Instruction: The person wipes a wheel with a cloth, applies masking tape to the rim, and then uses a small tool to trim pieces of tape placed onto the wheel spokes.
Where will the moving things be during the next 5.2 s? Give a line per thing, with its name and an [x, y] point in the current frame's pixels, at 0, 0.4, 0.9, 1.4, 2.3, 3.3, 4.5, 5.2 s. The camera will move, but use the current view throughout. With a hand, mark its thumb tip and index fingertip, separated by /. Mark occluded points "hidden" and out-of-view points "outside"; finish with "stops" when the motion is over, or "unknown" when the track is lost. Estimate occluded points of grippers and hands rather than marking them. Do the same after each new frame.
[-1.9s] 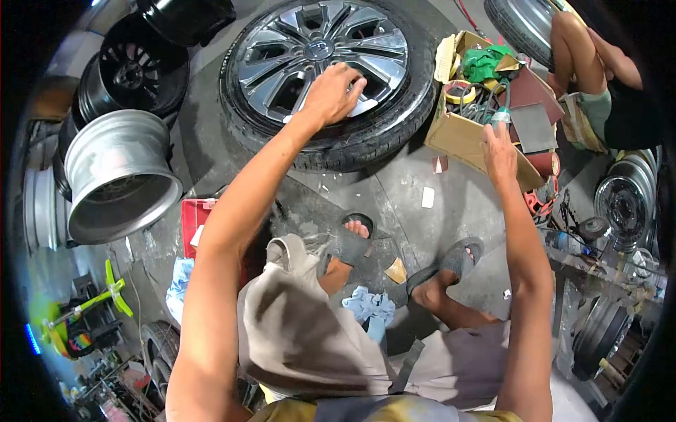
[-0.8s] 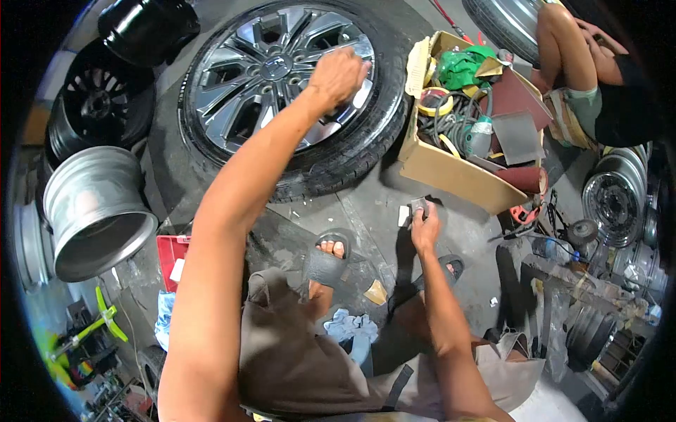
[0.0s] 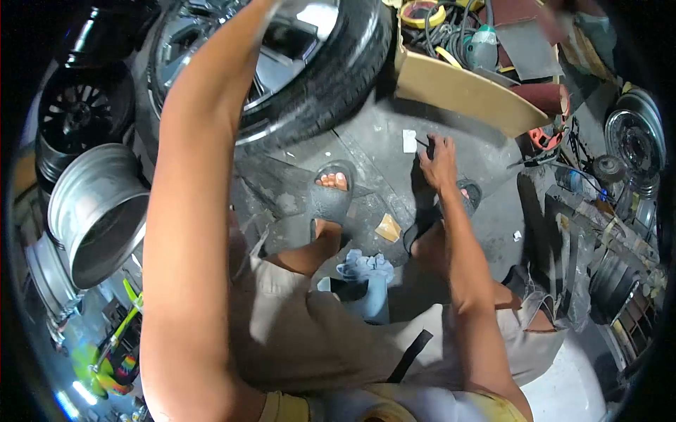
green cloth: outside outside outside outside hidden [568, 171] [345, 110] [348, 109]
left hand: outside [340, 34]/[325, 35] [336, 14]/[329, 37] outside/[332, 20] unknown
right hand: [422, 151]/[431, 135] [433, 152]/[436, 142] outside unknown

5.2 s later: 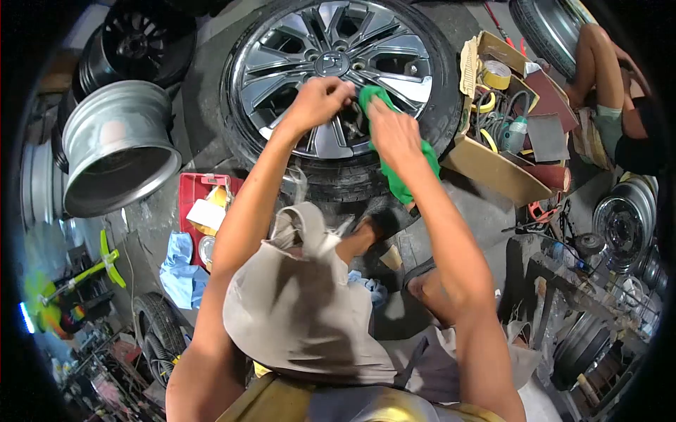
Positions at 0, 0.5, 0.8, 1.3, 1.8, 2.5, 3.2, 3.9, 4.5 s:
green cloth: [399, 148] [393, 162] [388, 163] [385, 175] [392, 172] [394, 151] [408, 159] [418, 158] [417, 130]
left hand: [352, 86]/[349, 96] [313, 77]/[303, 79] [301, 82]/[295, 96] [302, 80]/[297, 99] [303, 81]/[298, 100] [303, 82]/[298, 99] [372, 135]/[380, 114] [377, 142]/[378, 117] [384, 148]/[380, 116]
right hand: [381, 123]/[373, 111] [395, 172]/[392, 160] [377, 177]/[380, 161] [392, 170]/[392, 157] [398, 166]/[399, 153] [388, 123]/[381, 111] [373, 158]/[379, 142] [417, 134]/[424, 121] [388, 100]/[381, 81]

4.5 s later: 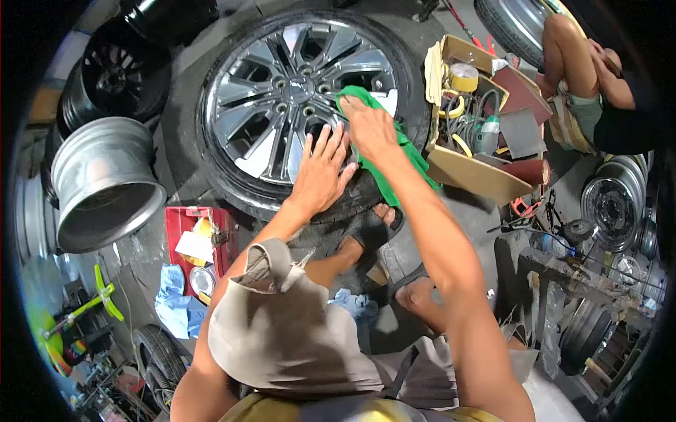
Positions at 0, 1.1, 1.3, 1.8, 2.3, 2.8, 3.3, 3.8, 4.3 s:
green cloth: [386, 146] [388, 181] [392, 165] [466, 262] [459, 238] stops
small piece of sandpaper: [421, 200] [421, 200] [421, 200] [421, 200] [421, 201] [426, 190] [406, 173] [402, 164] [393, 165]
left hand: [355, 167]/[348, 136] [353, 166]/[343, 133] [353, 164]/[344, 133] [348, 148]/[345, 129] [360, 150]/[359, 142] [363, 116]/[363, 99] [385, 91]/[370, 97] [379, 124]/[374, 112] [368, 118]/[364, 112]
right hand: [355, 119]/[346, 101] [390, 168]/[382, 150] [396, 139]/[393, 121] [438, 245]/[434, 236] [419, 207]/[424, 197] [426, 189]/[425, 191] [404, 183]/[407, 176] [399, 176]/[403, 162] [391, 180]/[390, 162]

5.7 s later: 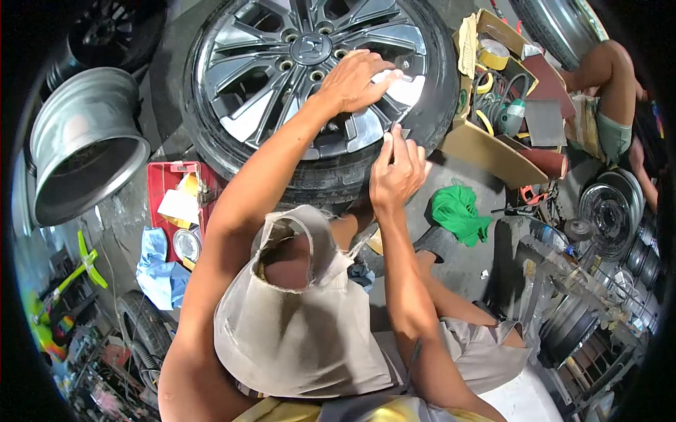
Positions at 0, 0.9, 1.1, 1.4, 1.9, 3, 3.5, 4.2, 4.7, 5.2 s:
small piece of sandpaper: [401, 132] [403, 115] [400, 120] [407, 112] [410, 114] [408, 121] [409, 120] [410, 111] stops
right hand: [392, 132]/[402, 120] [396, 128]/[399, 115] [397, 132]/[397, 119] [402, 132]/[400, 118] [399, 124]/[406, 111] [398, 128]/[403, 119] [399, 130]/[405, 118] [405, 124]/[407, 109] stops

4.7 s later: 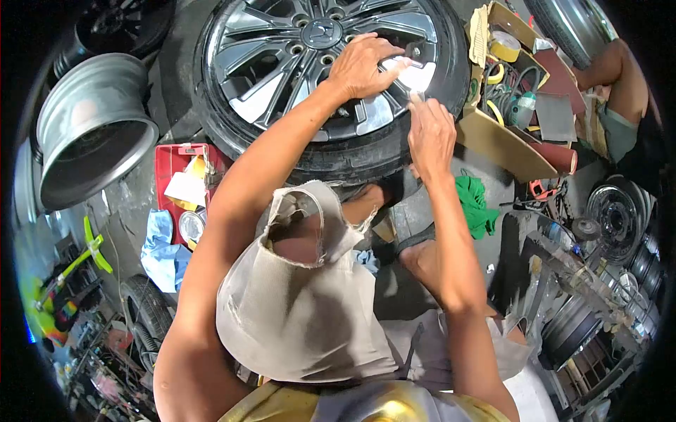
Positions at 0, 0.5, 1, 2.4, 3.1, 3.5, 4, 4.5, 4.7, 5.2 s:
small piece of sandpaper: [417, 97] [417, 97] [416, 99] [415, 114] [420, 106] [495, 119] [465, 129] [427, 144] [417, 147] [425, 105]
left hand: [406, 64]/[402, 52] [406, 65]/[402, 52] [406, 64]/[401, 51] [404, 64]/[400, 52] [408, 66]/[404, 55] [387, 97]/[398, 80] [406, 135]/[404, 120] [422, 136]/[417, 133] [411, 144]/[409, 139] [419, 107]/[424, 97]
right hand: [413, 114]/[412, 97] [413, 109]/[414, 94] [410, 111]/[411, 97] [404, 118]/[410, 110] [410, 116]/[419, 107] [491, 122]/[491, 113] [471, 136]/[465, 137] [435, 145]/[421, 143] [412, 163]/[411, 152] [426, 119]/[428, 112]

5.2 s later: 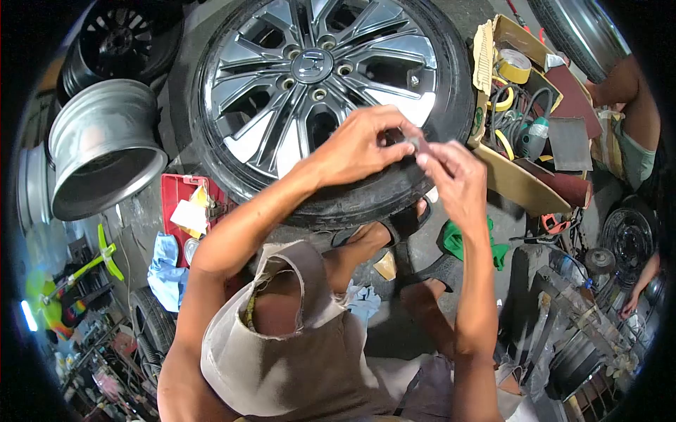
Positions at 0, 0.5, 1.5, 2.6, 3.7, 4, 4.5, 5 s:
green cloth: [470, 243] [470, 243] [470, 243] [470, 243] [404, 162] [442, 263] [412, 296] [412, 296]
small piece of sandpaper: [418, 146] [407, 141] [420, 145] [472, 187] hidden hidden hidden hidden
wide yellow masking tape roll: [513, 66] [513, 66] [513, 66] [513, 66] [527, 72] [552, 115] [482, 181] [389, 210]
left hand: [410, 149]/[416, 137] [399, 144]/[402, 133] [381, 159]/[393, 152] [376, 130]/[397, 114] [372, 192]/[397, 157] [425, 276]/[453, 239] [218, 186]/[218, 185] [364, 242]/[363, 193]
right hand: [420, 161]/[424, 152] [418, 150]/[418, 140] [426, 155]/[427, 142] [466, 203]/[478, 185] [526, 87]/[522, 68] [554, 129]/[551, 128] [519, 189]/[504, 173] [444, 189]/[419, 191]

